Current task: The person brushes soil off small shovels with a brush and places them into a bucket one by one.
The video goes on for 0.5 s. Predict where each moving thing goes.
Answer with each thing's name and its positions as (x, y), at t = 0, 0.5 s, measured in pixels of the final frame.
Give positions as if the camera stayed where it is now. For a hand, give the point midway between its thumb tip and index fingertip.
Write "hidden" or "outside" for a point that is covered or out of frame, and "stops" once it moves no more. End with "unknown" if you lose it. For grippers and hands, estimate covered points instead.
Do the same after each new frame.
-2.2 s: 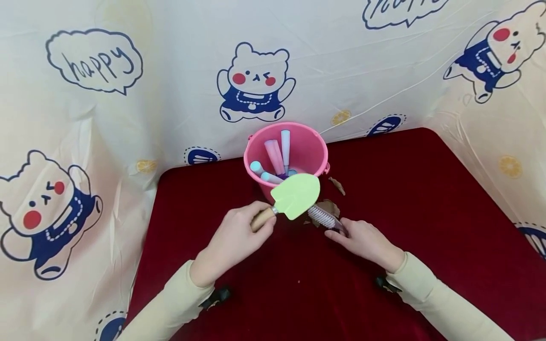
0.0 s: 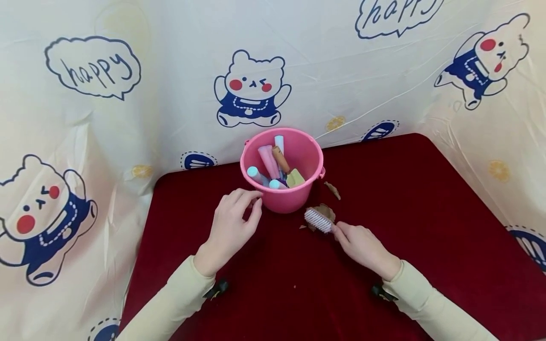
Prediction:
small pale purple scrub brush: (322, 222) (357, 208)
left hand: (254, 199) (234, 219)
right hand: (328, 235) (362, 221)

